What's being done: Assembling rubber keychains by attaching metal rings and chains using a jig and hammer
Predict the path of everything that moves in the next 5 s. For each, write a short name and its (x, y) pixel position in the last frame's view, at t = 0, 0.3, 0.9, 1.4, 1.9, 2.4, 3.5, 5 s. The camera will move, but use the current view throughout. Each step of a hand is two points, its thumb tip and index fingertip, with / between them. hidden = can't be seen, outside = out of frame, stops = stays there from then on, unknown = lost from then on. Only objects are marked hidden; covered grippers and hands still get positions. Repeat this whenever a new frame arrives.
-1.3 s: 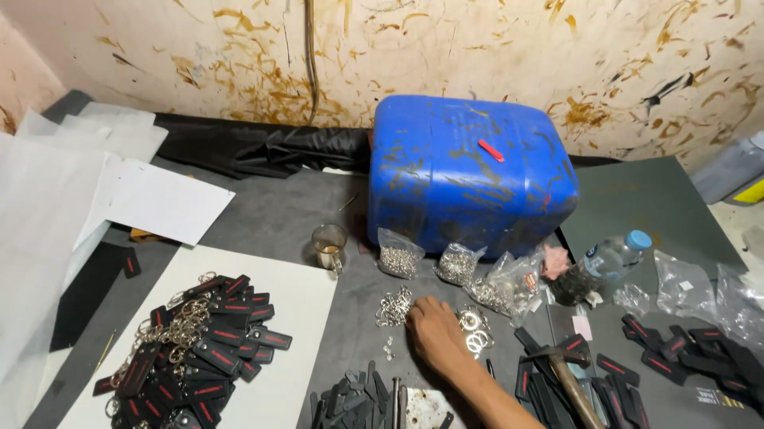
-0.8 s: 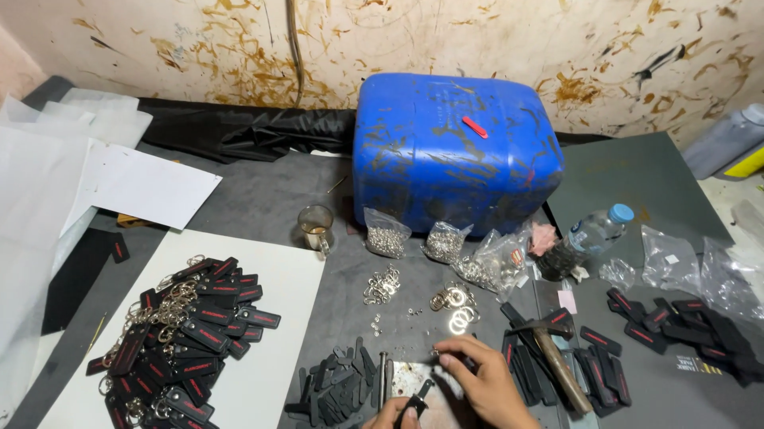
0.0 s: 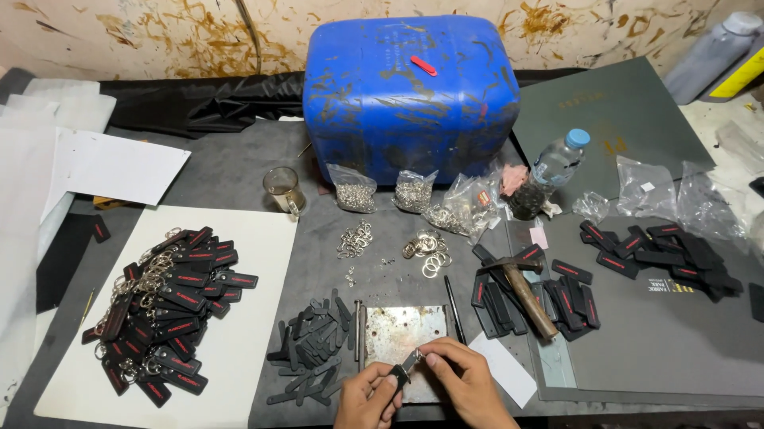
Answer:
black rubber keychain tag with strap: (401, 373) (405, 378) (406, 385) (410, 386) (413, 391) (416, 401) stops
small metal ring: (417, 355) (410, 373) (410, 380) (413, 384) (416, 384) (421, 395) (430, 392) (425, 397)
left hand: (396, 374)/(403, 384) (400, 378)/(406, 387) (401, 385)/(408, 394) (404, 390)/(410, 399) (407, 393)/(412, 404) (411, 402)/(416, 410) (411, 405)/(416, 415) (412, 406)/(423, 407)
right hand: (428, 358)/(417, 354) (421, 373)/(413, 372) (431, 367)/(413, 363) (423, 384)/(402, 374) (429, 381)/(415, 374) (426, 404)/(410, 387) (438, 387)/(430, 377) (436, 383)/(430, 373)

